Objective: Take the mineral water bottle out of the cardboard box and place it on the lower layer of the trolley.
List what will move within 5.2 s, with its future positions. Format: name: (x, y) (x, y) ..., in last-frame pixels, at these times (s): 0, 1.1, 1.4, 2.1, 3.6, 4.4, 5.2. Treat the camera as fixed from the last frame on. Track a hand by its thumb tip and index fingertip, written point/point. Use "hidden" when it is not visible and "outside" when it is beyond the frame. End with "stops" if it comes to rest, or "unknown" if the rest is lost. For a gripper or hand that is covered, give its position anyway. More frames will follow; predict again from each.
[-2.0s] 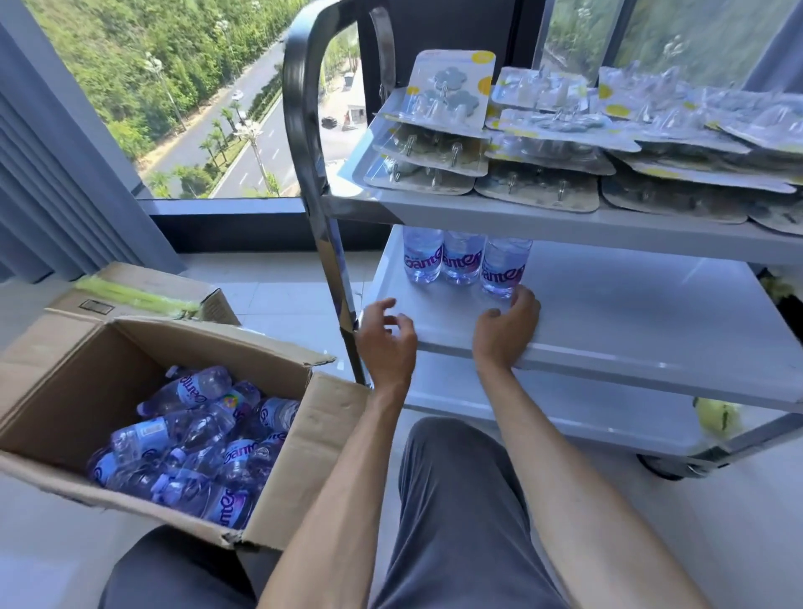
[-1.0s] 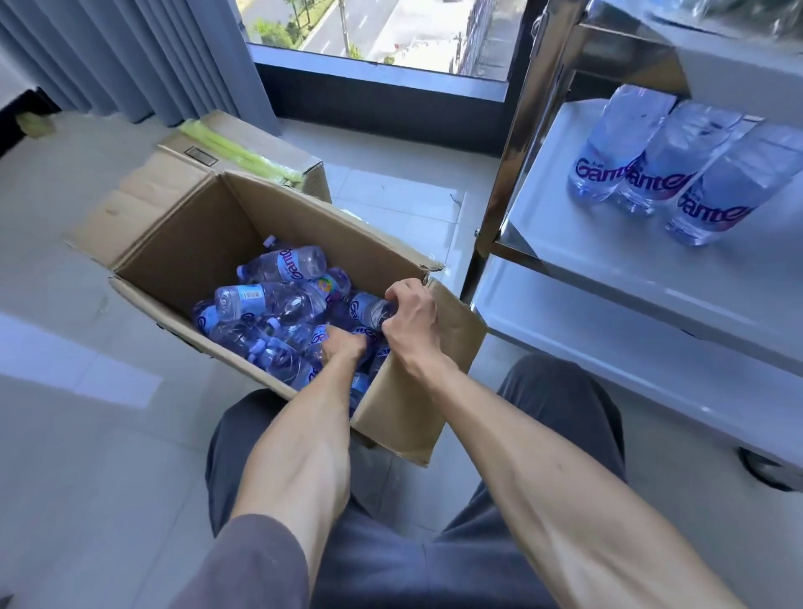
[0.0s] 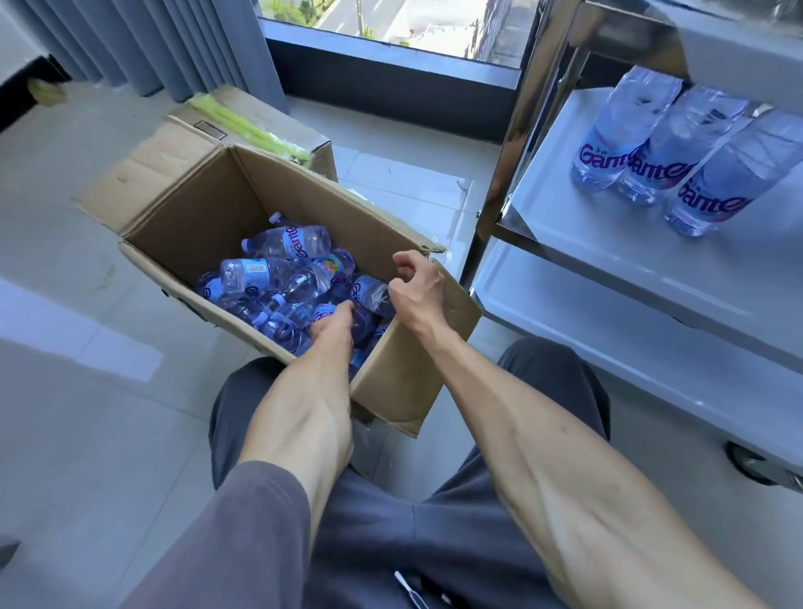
Ganten water bottle: (289, 334) (608, 307) (584, 323) (608, 376) (614, 184) (608, 152) (608, 152)
left hand: (357, 303)/(330, 327) (546, 376)/(553, 359) (527, 364)/(580, 394) (549, 391)/(596, 399) (598, 242)/(569, 207) (574, 197)/(554, 164) (335, 304)/(316, 307)
right hand: (400, 288)/(393, 261) (652, 276)/(653, 255) (655, 317)/(647, 293) (711, 339)/(724, 312) (594, 177)/(649, 166) (618, 239)/(606, 226) (391, 297)/(376, 288)

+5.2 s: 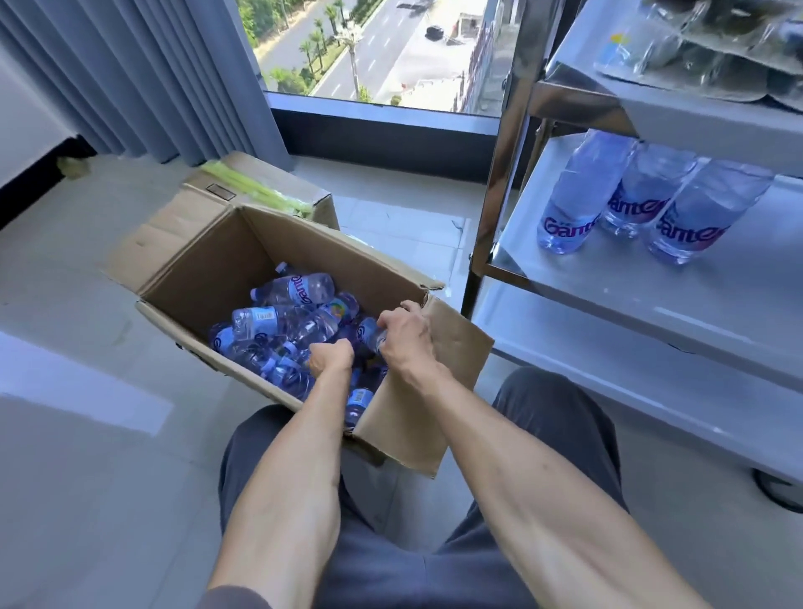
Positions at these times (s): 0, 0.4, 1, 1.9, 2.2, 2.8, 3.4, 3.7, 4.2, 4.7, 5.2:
Ganten water bottle: (582, 195) (582, 195) (582, 195) (582, 195) (582, 195) (582, 195) (582, 195) (582, 195) (582, 196) (579, 200) (580, 222)
Ganten water bottle: (287, 375) (286, 370) (284, 377) (359, 321) (432, 337) (567, 342) (593, 315) (649, 285) (671, 222) (652, 215) (648, 237)
left hand: (341, 347)/(323, 351) (314, 354)/(281, 375) (300, 372)/(276, 381) (349, 280)/(324, 279) (425, 283)/(403, 295) (517, 339)/(549, 352) (526, 319)/(557, 339) (550, 283)/(546, 285) (590, 230)/(556, 204) (589, 233)/(562, 198) (587, 254)/(559, 221)
right hand: (394, 338)/(379, 329) (389, 338)/(381, 338) (391, 334)/(383, 336) (380, 277)/(390, 263) (424, 302)/(436, 281) (594, 300)/(585, 284) (564, 314)/(609, 284) (604, 272)/(659, 255) (629, 213)/(703, 193) (614, 239)/(653, 224) (684, 255)/(728, 247)

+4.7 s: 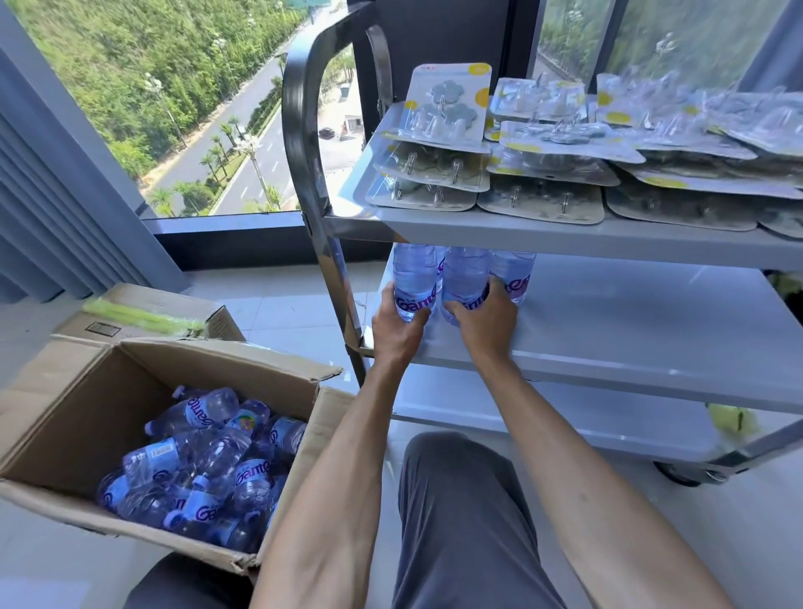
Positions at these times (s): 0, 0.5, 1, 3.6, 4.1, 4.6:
Ganten water bottle: (414, 279) (418, 297) (418, 301) (421, 292) stops
Ganten water bottle: hidden hidden hidden (271, 508) (214, 443) (240, 411)
left hand: (429, 303)/(403, 279) (432, 321)/(404, 298) (433, 328)/(404, 304) (286, 494)/(261, 505) (207, 429)/(198, 461) (223, 446)/(234, 442)
right hand: (448, 304)/(473, 285) (506, 303)/(534, 290) (498, 350)/(499, 335) (283, 421)/(273, 412) (282, 401)/(279, 389) (297, 373)/(311, 364)

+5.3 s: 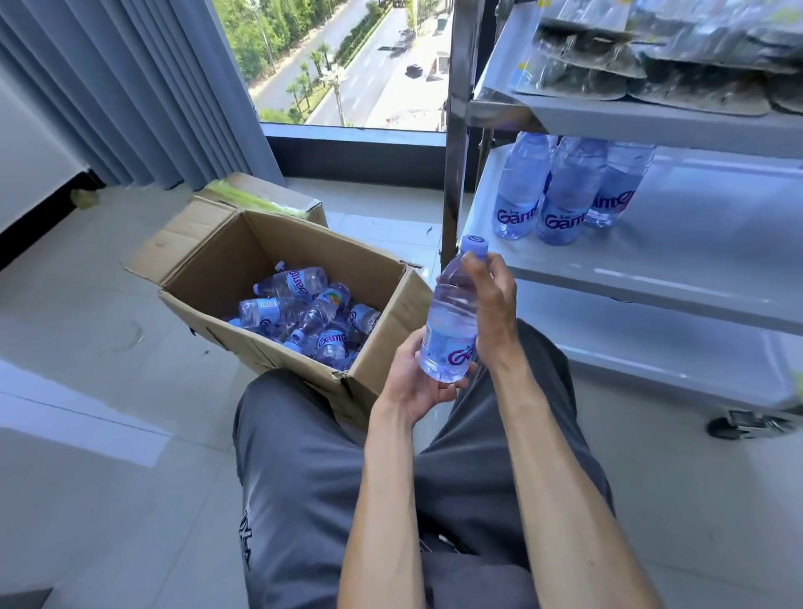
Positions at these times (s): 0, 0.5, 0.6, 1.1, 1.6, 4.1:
Ganten water bottle: (454, 311) (513, 285) (520, 281) (546, 272) (578, 258) (618, 204)
left hand: (439, 331)/(474, 346) (489, 307)/(484, 308) (472, 302)/(510, 315) (530, 318)/(530, 304) (533, 310)/(532, 285) (306, 313)/(303, 323)
right hand: (462, 255)/(456, 267) (517, 232)/(530, 248) (536, 236)/(535, 249) (554, 225)/(562, 232) (557, 245)/(599, 246) (377, 303)/(365, 299)

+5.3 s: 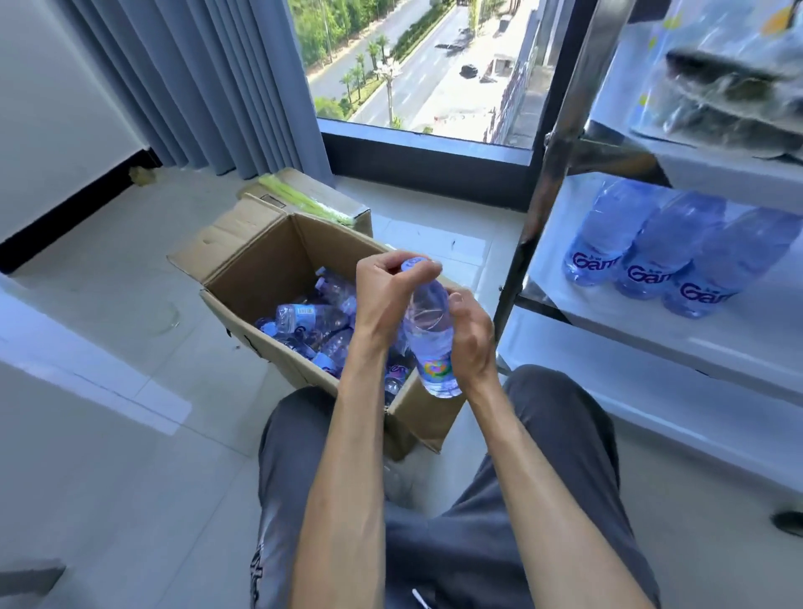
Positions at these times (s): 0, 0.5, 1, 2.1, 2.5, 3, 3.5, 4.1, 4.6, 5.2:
Ganten water bottle: (430, 329) (621, 369) (630, 356) (613, 246) (610, 244) (613, 240) stops
Ganten water bottle: (369, 364) (369, 364) (369, 364) (369, 364) (369, 364) (369, 364) (368, 357) (367, 349) (367, 353) (375, 347)
left hand: (438, 270)/(433, 274) (558, 365)/(569, 386) (563, 347)/(576, 372) (612, 295)/(592, 268) (612, 287)/(587, 255) (617, 282)/(591, 249) (404, 299)/(405, 296) (378, 352)/(360, 356) (379, 357)/(353, 365) (365, 326)/(363, 355)

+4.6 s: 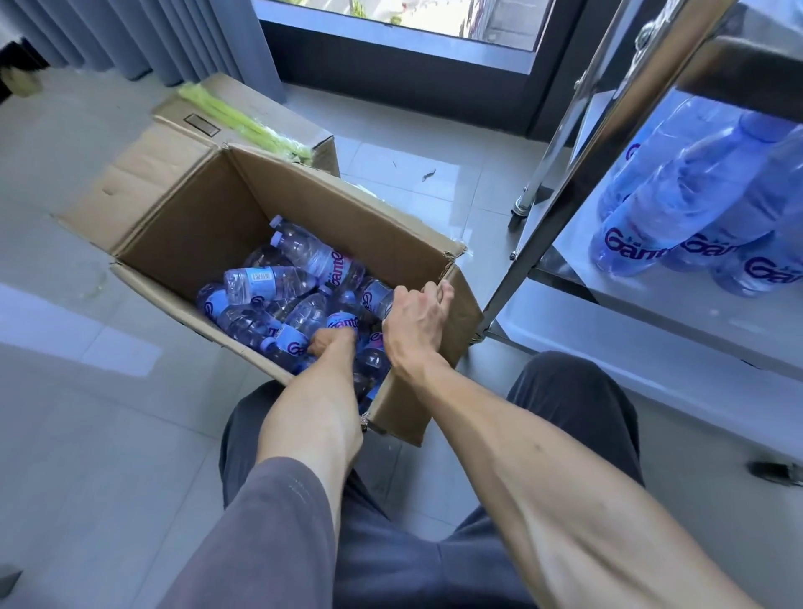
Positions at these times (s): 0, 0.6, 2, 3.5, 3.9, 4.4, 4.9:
Ganten water bottle: (340, 326) (349, 325) (645, 380) (748, 304) outside (762, 243) (764, 235)
left hand: (355, 336)/(325, 344) (336, 304)/(336, 334) (620, 446)/(567, 388) (696, 369)/(682, 338) (669, 268)/(605, 219) (673, 261)/(624, 234) (662, 264)/(628, 229)
right hand: (408, 308)/(397, 308) (402, 317)/(396, 308) (698, 321)/(664, 290) (692, 320)/(773, 269) (755, 270)/outside (681, 280)/(792, 252) (694, 275)/(783, 240)

